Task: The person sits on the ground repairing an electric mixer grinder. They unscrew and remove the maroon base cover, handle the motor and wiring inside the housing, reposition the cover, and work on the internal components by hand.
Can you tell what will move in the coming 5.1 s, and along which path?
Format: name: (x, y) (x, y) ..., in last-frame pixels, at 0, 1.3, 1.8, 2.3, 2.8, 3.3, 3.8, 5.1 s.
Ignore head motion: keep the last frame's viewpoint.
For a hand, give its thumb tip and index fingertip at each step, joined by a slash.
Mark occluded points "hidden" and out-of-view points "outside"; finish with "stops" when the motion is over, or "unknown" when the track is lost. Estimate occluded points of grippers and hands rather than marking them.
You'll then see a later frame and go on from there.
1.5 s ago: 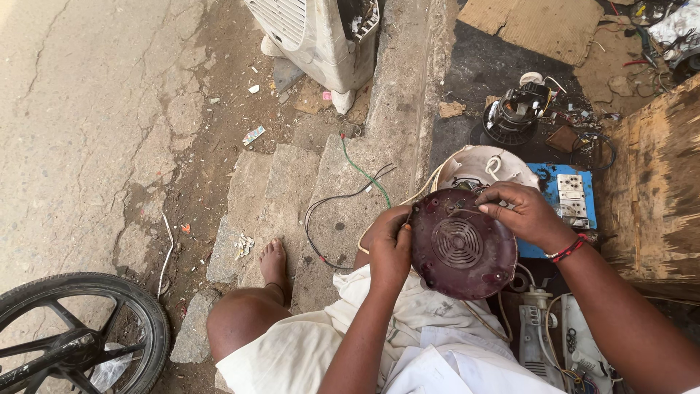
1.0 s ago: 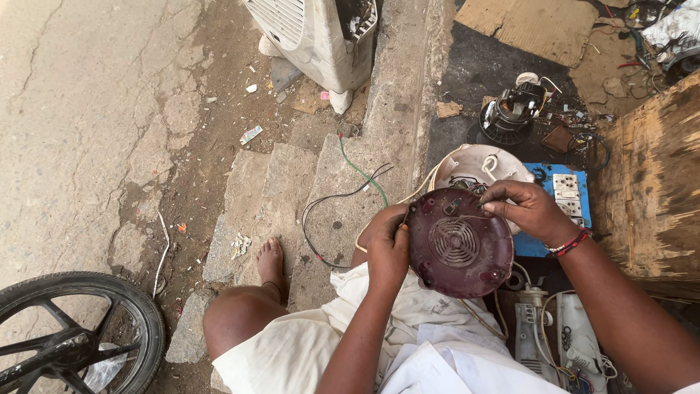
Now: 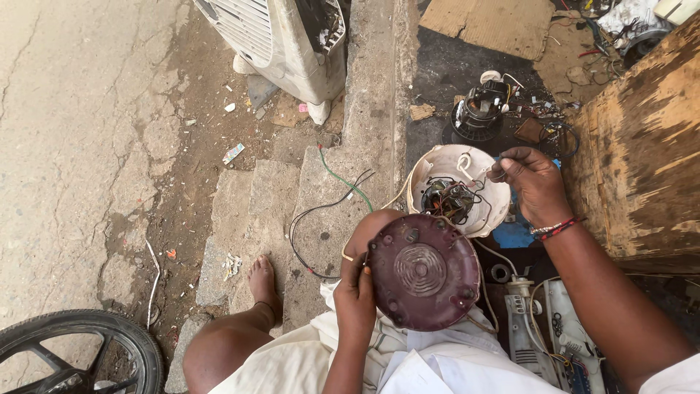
maroon round base cover: (423, 273) (413, 304) (413, 296) stops
left hand: (366, 267)/(366, 253) (364, 308)/(358, 291) (350, 303)/(340, 288) (340, 307)/(335, 294) (277, 290)/(274, 277) (285, 285)/(282, 271) (286, 289)/(284, 274) (272, 296)/(270, 283)
right hand: (502, 159)/(501, 155) (504, 181)/(503, 171) (515, 182)/(519, 172) (519, 187)/(522, 177) (484, 228)/(481, 213) (498, 238)/(491, 232) (474, 229)/(463, 221) (462, 223)/(468, 216)

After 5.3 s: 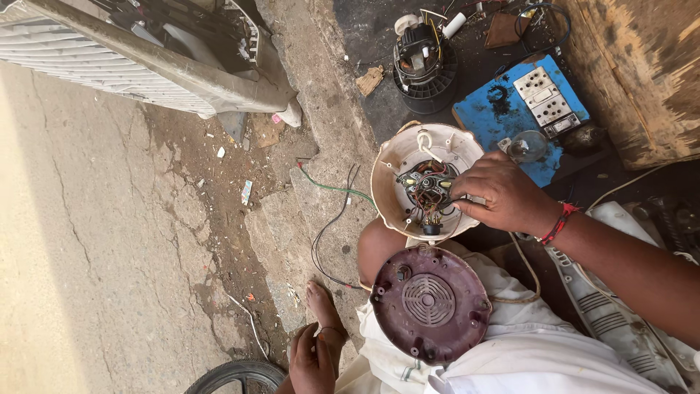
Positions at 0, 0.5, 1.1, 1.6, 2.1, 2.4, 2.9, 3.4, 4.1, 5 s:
left hand: (319, 335)/(314, 324) (318, 334)/(313, 323) (321, 336)/(316, 323) (323, 336)/(317, 324) (326, 335)/(318, 324) (328, 335)/(322, 323) (336, 331)/(329, 319) (339, 330)/(333, 317) (415, 240)/(415, 210) (421, 240)/(421, 211)
right hand: (456, 206)/(457, 197) (453, 207)/(454, 200) (454, 207)/(449, 200) (468, 202)/(458, 198) (491, 194)/(478, 192) (484, 191)/(477, 188) (478, 195)/(472, 189) (467, 200)/(462, 192) (447, 204)/(448, 197) (444, 208)/(444, 200)

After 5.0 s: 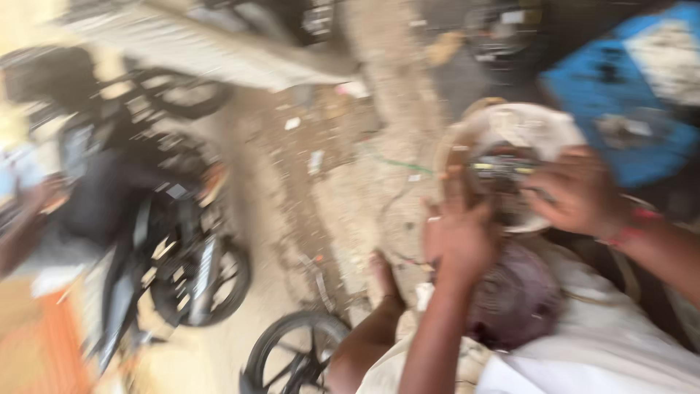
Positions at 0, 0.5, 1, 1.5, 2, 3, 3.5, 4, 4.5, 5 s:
white mixer grinder housing with motor and wiring: (512, 167) (515, 161) (518, 155) (508, 175) stops
left hand: (496, 228)/(498, 196) (496, 201)/(482, 172) (508, 203)/(505, 169) (501, 215)/(501, 195) (500, 210)/(497, 203) (484, 222)/(500, 193) (492, 218)/(504, 195) (492, 204)/(507, 190) (492, 209)/(511, 196) (503, 212)/(508, 201)

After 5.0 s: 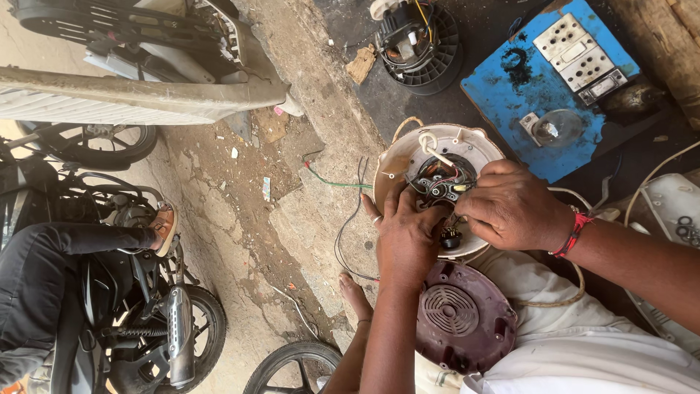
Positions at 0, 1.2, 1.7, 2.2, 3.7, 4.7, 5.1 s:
maroon round base cover: (455, 315) (455, 315) (444, 308) (454, 302) (457, 298) (441, 298) (440, 298)
white mixer grinder housing with motor and wiring: (442, 192) (445, 186) (454, 180) (478, 169) (485, 170) (451, 176) (450, 177)
left hand: (446, 224)/(448, 211) (417, 252)/(420, 235) (416, 301)/(410, 286) (419, 293)/(413, 277) (413, 291)/(405, 276) (434, 285)/(425, 267) (451, 258)/(438, 232)
right hand: (469, 219)/(465, 212) (488, 212)/(481, 208) (474, 221)/(453, 212) (506, 207)/(491, 199) (508, 203)/(494, 192) (488, 195)/(466, 195) (487, 180)/(467, 176)

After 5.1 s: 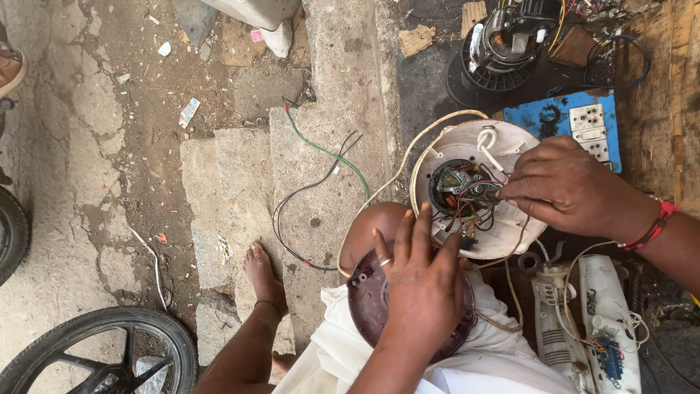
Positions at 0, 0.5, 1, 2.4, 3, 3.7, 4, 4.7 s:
left hand: (459, 265)/(456, 236) (478, 249)/(465, 219) (472, 252)/(467, 222) (471, 251)/(464, 220) (466, 243)/(460, 224) (462, 224)/(457, 229) (461, 216)/(458, 227) (456, 218)/(459, 225)
right hand: (517, 208)/(502, 196) (511, 218)/(502, 204) (505, 220)/(495, 206) (495, 219)/(494, 214) (496, 220)/(489, 217) (492, 223)/(488, 217) (488, 223)/(491, 217) (487, 224)/(483, 217)

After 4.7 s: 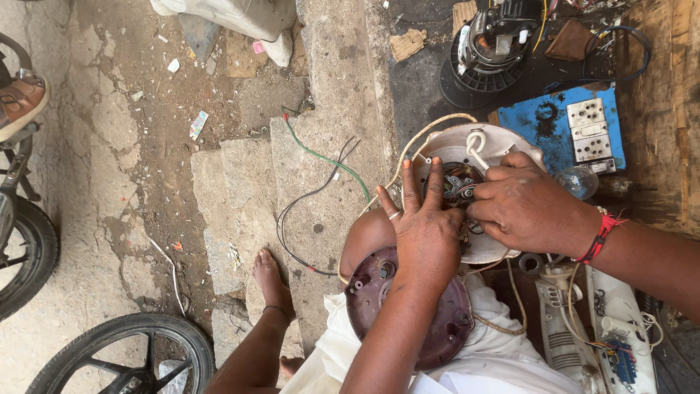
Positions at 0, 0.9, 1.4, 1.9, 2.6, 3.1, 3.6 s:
left hand: (452, 222)/(456, 228) (458, 218)/(457, 226) (459, 216)/(457, 224) (458, 217)/(456, 224) (449, 227)/(453, 228) (443, 233)/(445, 235) (441, 236)/(441, 237)
right hand: (484, 227)/(479, 221) (481, 230)/(481, 216) (477, 225)/(477, 209) (478, 221)/(481, 212) (477, 224)/(470, 215) (472, 231)/(464, 223) (470, 229)/(467, 225)

